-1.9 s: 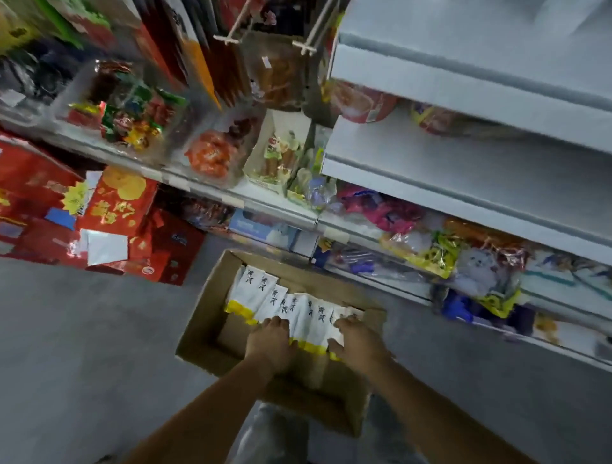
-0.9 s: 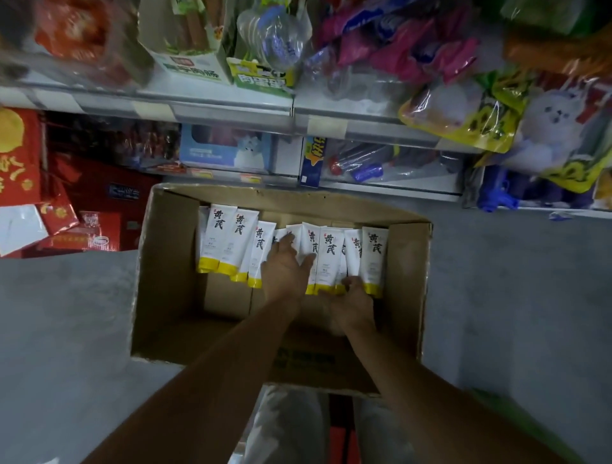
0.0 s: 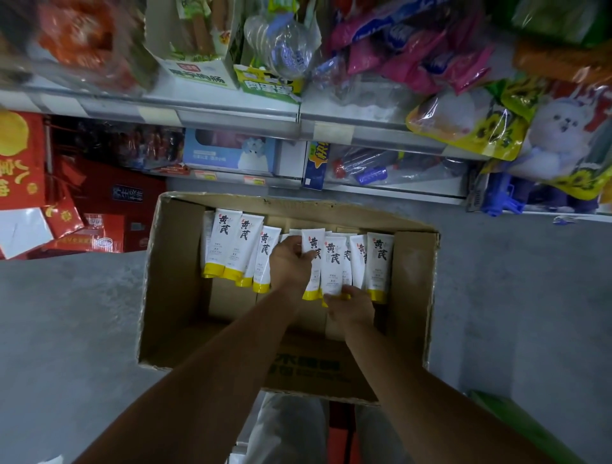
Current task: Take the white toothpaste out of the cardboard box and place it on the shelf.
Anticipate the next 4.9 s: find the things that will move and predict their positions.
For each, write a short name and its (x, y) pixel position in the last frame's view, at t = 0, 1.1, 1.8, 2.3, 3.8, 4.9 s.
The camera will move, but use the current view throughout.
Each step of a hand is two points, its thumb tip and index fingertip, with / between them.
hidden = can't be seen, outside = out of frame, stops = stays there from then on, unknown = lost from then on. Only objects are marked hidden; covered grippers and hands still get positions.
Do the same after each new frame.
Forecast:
white tube with yellow cap: (313, 263) (446, 361) hidden hidden hidden hidden
white tube with yellow cap: (333, 269) (510, 319) hidden hidden hidden hidden
left hand: (313, 254)/(310, 246) (440, 357)/(418, 295) unknown
right hand: (320, 298)/(337, 290) (510, 406)/(527, 349) unknown

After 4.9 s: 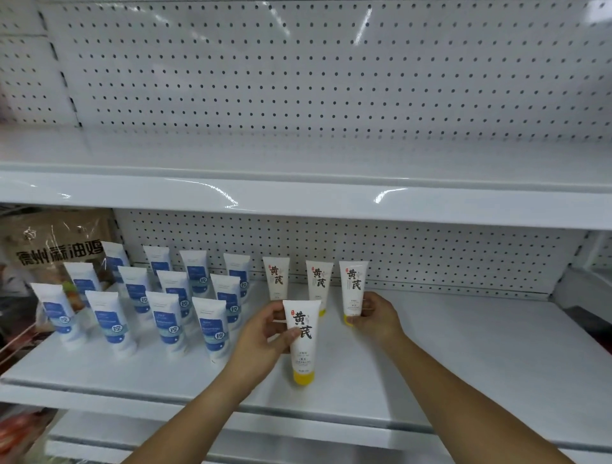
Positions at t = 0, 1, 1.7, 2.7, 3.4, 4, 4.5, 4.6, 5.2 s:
white tube with yellow cap: (303, 342) (304, 335) (316, 335) (396, 309) (399, 296) stops
left hand: (297, 330)/(293, 311) (298, 326)/(295, 306) (310, 325)/(308, 304) (392, 299)/(391, 279) (394, 289)/(392, 272) (393, 288)/(391, 272) (388, 292)/(387, 280) (389, 293)/(390, 284) (385, 320)/(367, 305)
right hand: (347, 322)/(354, 302) (343, 318)/(350, 298) (343, 320)/(350, 301) (389, 340)/(394, 308) (392, 322)/(394, 296) (389, 321)/(390, 296) (390, 323)/(389, 298) (391, 321)/(391, 299) (440, 323)/(440, 304)

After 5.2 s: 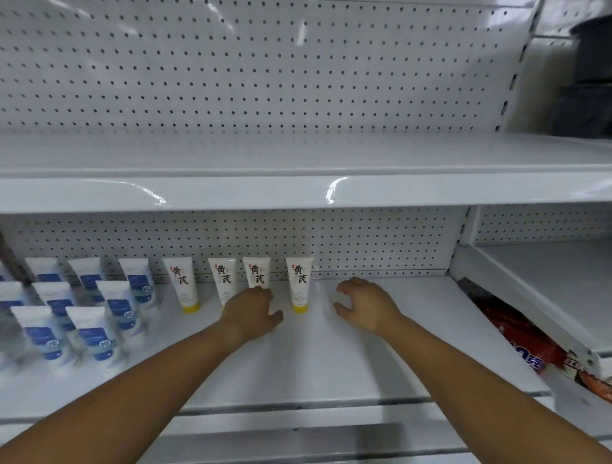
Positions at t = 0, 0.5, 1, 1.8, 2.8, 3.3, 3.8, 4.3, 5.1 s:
left hand: (283, 308)/(271, 295) (237, 344)/(220, 324) outside outside outside outside outside outside outside
right hand: (335, 305)/(339, 287) (306, 336)/(312, 310) (130, 431)/(148, 386) outside outside outside outside outside outside

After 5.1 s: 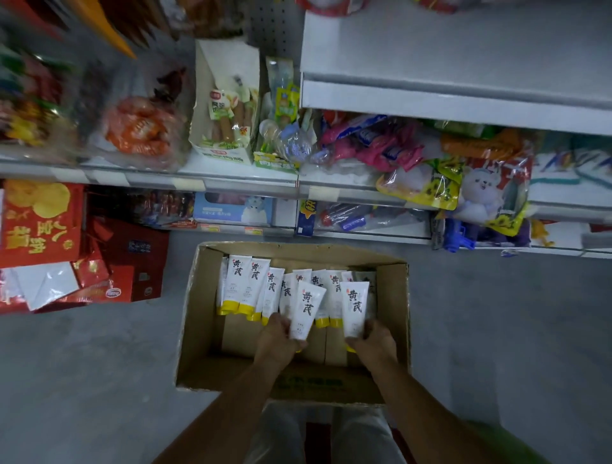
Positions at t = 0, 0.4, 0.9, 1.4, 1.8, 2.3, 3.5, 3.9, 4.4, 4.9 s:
white tube with yellow cap: (305, 313) (311, 282) (402, 199) outside hidden hidden hidden outside outside outside
white tube with yellow cap: (354, 313) (410, 302) outside outside hidden hidden hidden hidden hidden outside
left hand: (307, 343)/(289, 326) (327, 336)/(318, 307) (442, 288)/(438, 236) outside unknown
right hand: (345, 338)/(362, 323) (389, 337)/(406, 318) (549, 333)/(583, 311) outside unknown

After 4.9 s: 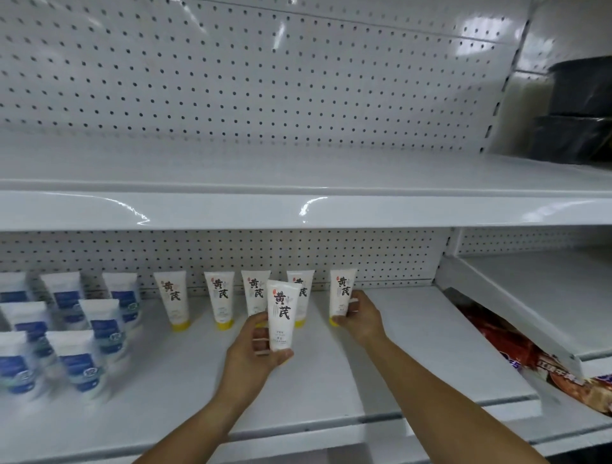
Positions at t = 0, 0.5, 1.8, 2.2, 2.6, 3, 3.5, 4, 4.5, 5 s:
white tube with yellow cap: (282, 318) (288, 318) (383, 307) (394, 294) (390, 292) stops
left hand: (290, 356)/(275, 319) (297, 356)/(281, 317) (392, 346)/(375, 312) (399, 324)/(384, 298) (393, 319)/(383, 296) (392, 318)/(381, 297) (392, 316)/(381, 297) (393, 318)/(381, 301) (385, 314)/(366, 299) (389, 325)/(361, 311)
right hand: (335, 322)/(344, 301) (330, 319)/(337, 301) (388, 288)/(390, 271) (404, 284)/(404, 267) (399, 284)/(398, 267) (399, 283)/(397, 269) (401, 284)/(397, 269) (398, 286)/(399, 273) (407, 296)/(405, 281) (420, 318)/(417, 298)

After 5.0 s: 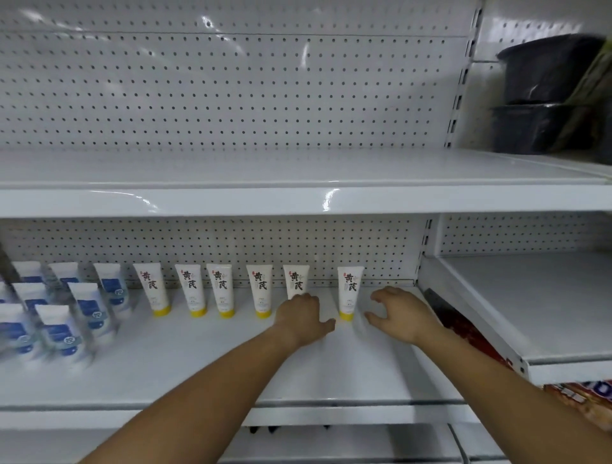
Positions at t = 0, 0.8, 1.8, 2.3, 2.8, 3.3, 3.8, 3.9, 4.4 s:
left hand: (334, 317)/(313, 304) (98, 396)/(75, 384) outside outside outside outside outside outside outside
right hand: (365, 312)/(371, 294) (162, 373)/(177, 343) outside outside outside outside outside outside outside

